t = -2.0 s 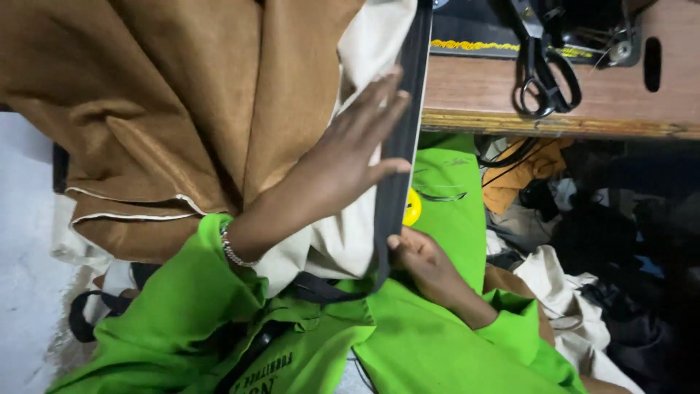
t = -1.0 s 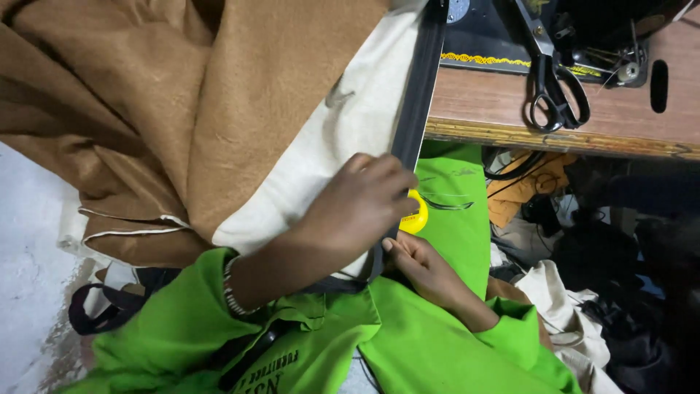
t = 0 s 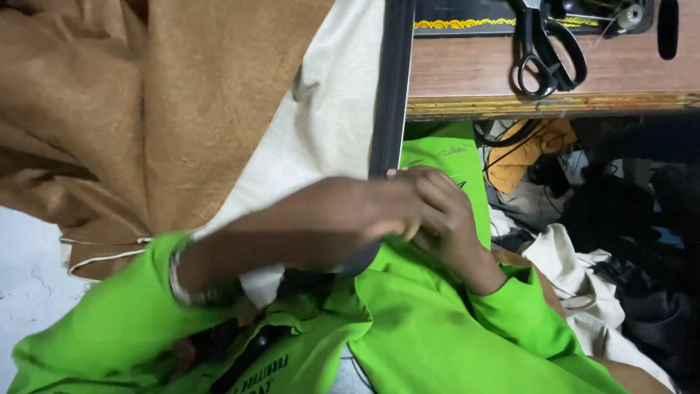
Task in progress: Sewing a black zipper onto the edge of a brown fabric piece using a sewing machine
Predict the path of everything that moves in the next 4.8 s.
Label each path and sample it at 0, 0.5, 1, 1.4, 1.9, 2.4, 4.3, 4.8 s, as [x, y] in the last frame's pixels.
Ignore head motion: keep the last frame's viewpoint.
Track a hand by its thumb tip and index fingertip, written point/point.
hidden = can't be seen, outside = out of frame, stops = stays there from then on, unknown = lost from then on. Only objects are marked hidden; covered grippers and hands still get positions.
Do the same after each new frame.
brown fabric piece with white backing: [197, 120] [224, 104] [224, 82] [218, 63] [212, 51] [210, 42] outside outside
long black zipper: [385, 153] [391, 149] [393, 129] [396, 111] [402, 99] [402, 82] [375, 41] [383, 36]
left hand: [398, 194]/[407, 204] [393, 57]/[396, 9] [407, 49]/[403, 0] [407, 36]/outside [409, 11]/outside outside unknown
right hand: [387, 213]/[386, 197] [396, 209]/[385, 197] [393, 186]/[385, 178] [393, 176]/[387, 166] [402, 159]/[396, 151] [407, 131]/[400, 123] outside outside

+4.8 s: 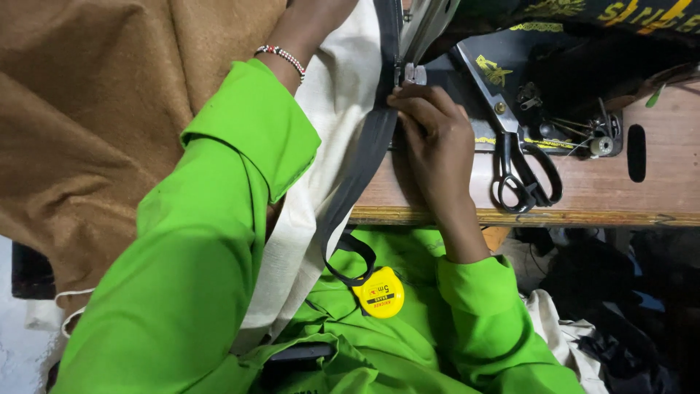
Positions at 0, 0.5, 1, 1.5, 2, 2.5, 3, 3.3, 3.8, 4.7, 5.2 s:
brown fabric piece with white backing: [164, 115] [157, 101] [182, 150] [170, 163] [162, 175] [195, 169] [206, 233] [208, 241] [207, 239] [214, 216] [214, 238]
long black zipper: [364, 159] [367, 163] [353, 197] [326, 213] [320, 222] [209, 182] [367, 296] [380, 278] [371, 278] [377, 256] [373, 275]
right hand: [397, 109]/[384, 103] [403, 107]/[393, 95] [363, 238]/[368, 200] [308, 259]/[305, 272] [317, 274]/[299, 281] [363, 309]/[350, 282] [359, 329]/[349, 322] [369, 341]/[366, 341] [367, 345]/[359, 358] [379, 333]/[396, 357] [400, 318]/[380, 309]

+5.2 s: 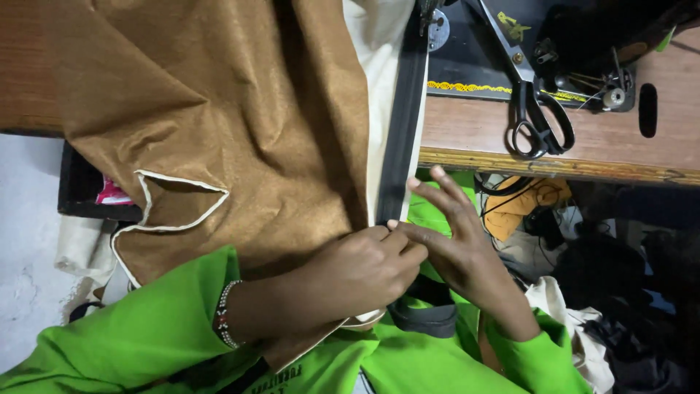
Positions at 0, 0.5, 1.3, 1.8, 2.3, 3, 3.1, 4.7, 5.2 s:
brown fabric piece with white backing: [252, 148] [245, 141] [240, 121] [238, 111] [238, 90] [241, 59] [243, 52] outside outside
long black zipper: [392, 197] [405, 181] [395, 175] [398, 166] [405, 149] [411, 125] [412, 124] [431, 103] [438, 92]
left hand: [409, 258]/[401, 262] [385, 163]/[383, 116] [400, 114]/[414, 62] [402, 102]/[415, 52] [406, 79]/[419, 29] [409, 41]/outside [410, 33]/outside unknown
right hand: [415, 237]/[396, 226] [400, 228]/[406, 236] [390, 219]/[387, 215] [396, 213]/[392, 209] [410, 206]/[404, 194] [425, 153]/[414, 152] [425, 145]/[414, 146] [425, 61]/[418, 60] [423, 43]/[419, 45]

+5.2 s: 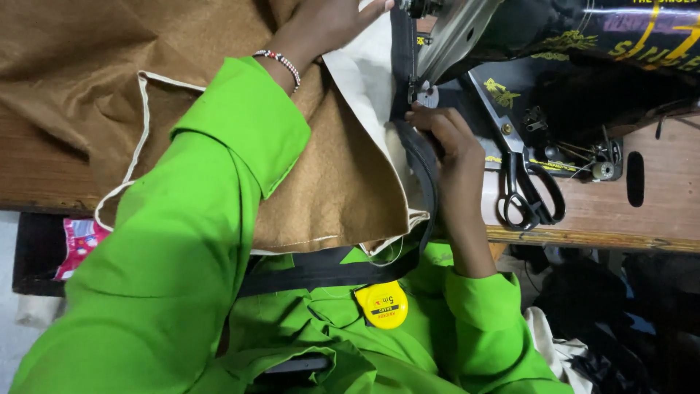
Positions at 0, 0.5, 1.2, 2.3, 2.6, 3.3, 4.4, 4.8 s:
brown fabric piece with white backing: [197, 66] [184, 47] [215, 174] [215, 159] [224, 174] [228, 194] stops
long black zipper: [424, 181] [427, 188] [422, 218] [387, 226] [388, 232] [397, 235] [400, 221] [405, 218]
right hand: [407, 130]/[404, 131] [411, 128]/[407, 125] [419, 292]/[392, 241] [369, 279]/[375, 282] [371, 285]/[377, 261] [389, 279]/[381, 263] [432, 260]/[423, 247] [405, 253]/[407, 252]

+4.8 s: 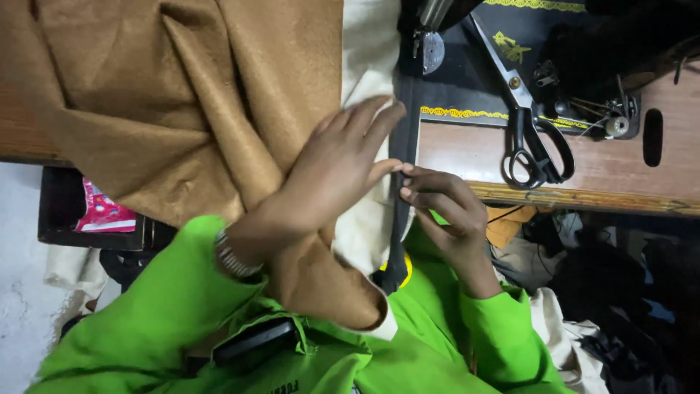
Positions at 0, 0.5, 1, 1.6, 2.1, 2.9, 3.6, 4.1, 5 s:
brown fabric piece with white backing: [230, 137] [227, 137] [226, 138] [225, 120] [224, 97] [216, 70] [213, 56] [208, 54] [214, 77]
long black zipper: [402, 164] [396, 173] [398, 172] [401, 161] [405, 150] [414, 131] [394, 167] [383, 175] [344, 207]
left hand: [406, 167]/[409, 115] [380, 158]/[398, 100] [378, 151]/[402, 110] [377, 133]/[402, 90] [375, 105]/[400, 67] [378, 62]/[400, 23] [377, 37]/outside [374, 29]/outside [334, 158]/[346, 127]
right hand: [402, 199]/[404, 198] [403, 201]/[401, 197] [400, 203]/[402, 206] [405, 185]/[405, 186] [410, 157]/[410, 162] [416, 114]/[413, 112] [418, 88]/[411, 83] [416, 86]/[413, 82] [278, 238]/[285, 189]

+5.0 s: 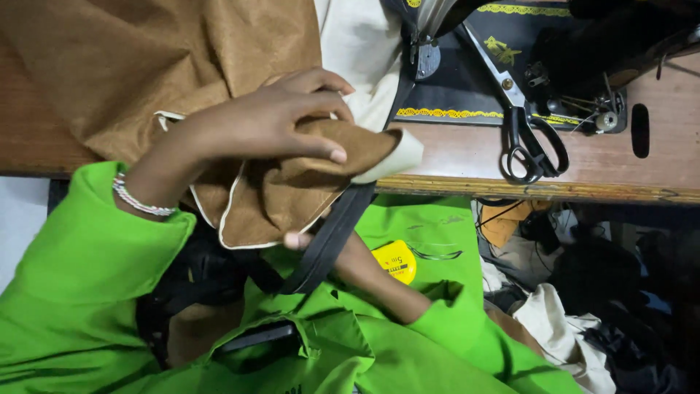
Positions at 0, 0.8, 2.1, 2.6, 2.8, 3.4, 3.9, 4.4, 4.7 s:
brown fabric piece with white backing: [224, 88] [240, 131] [237, 123] [231, 124] [233, 127] [232, 130] [231, 131] stops
long black zipper: [350, 208] [386, 200] [390, 203] [386, 203] [390, 203] [398, 193] [383, 204] [384, 192] [384, 173]
left hand: [341, 159]/[351, 130] [290, 127]/[259, 80] [379, 156]/[385, 155] [378, 169]/[383, 167] [390, 172]/[389, 170] [388, 172]/[384, 176] [384, 177]/[382, 179] [388, 121]/[397, 107] [383, 141]/[397, 100]
right hand: [289, 240]/[292, 193] [343, 259]/[349, 220] [347, 275]/[342, 253] [358, 265]/[351, 248] [431, 204]/[414, 180] [408, 174]/[409, 156] [393, 179]/[393, 152] [388, 185]/[394, 162] [379, 179]/[388, 152]

